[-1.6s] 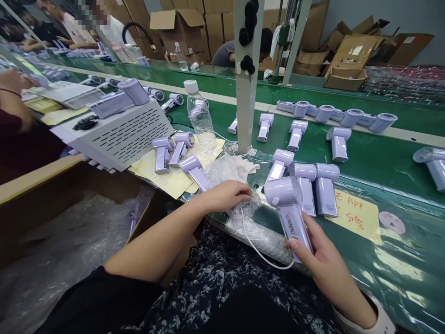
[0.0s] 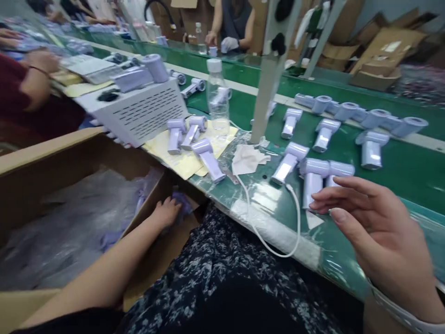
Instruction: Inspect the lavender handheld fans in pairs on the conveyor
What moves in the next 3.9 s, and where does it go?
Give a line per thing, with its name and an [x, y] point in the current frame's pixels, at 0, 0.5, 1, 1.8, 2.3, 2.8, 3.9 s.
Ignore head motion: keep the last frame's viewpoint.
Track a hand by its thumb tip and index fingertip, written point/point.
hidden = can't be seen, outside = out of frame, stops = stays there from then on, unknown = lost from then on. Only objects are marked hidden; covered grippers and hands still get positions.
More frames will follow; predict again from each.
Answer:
lavender handheld fan: [181, 203] hidden hidden [172, 204] stops
clear plastic bag: [181, 206] hidden hidden [172, 206] stops
lavender handheld fan: hidden outside [390, 139] [224, 171] [250, 155] [233, 158] [258, 175]
lavender handheld fan: [372, 148] [372, 148] [404, 129] [224, 138] [279, 150] [264, 154] [296, 184]
white charging cable: [278, 254] [278, 254] [278, 254] [278, 254] [267, 266] [265, 261] [268, 252]
right hand: [335, 205]/[338, 184] outside [372, 147]/[373, 156] [282, 198]/[278, 201] [269, 213]/[267, 230] [269, 215]/[259, 228] [277, 205]/[277, 188]

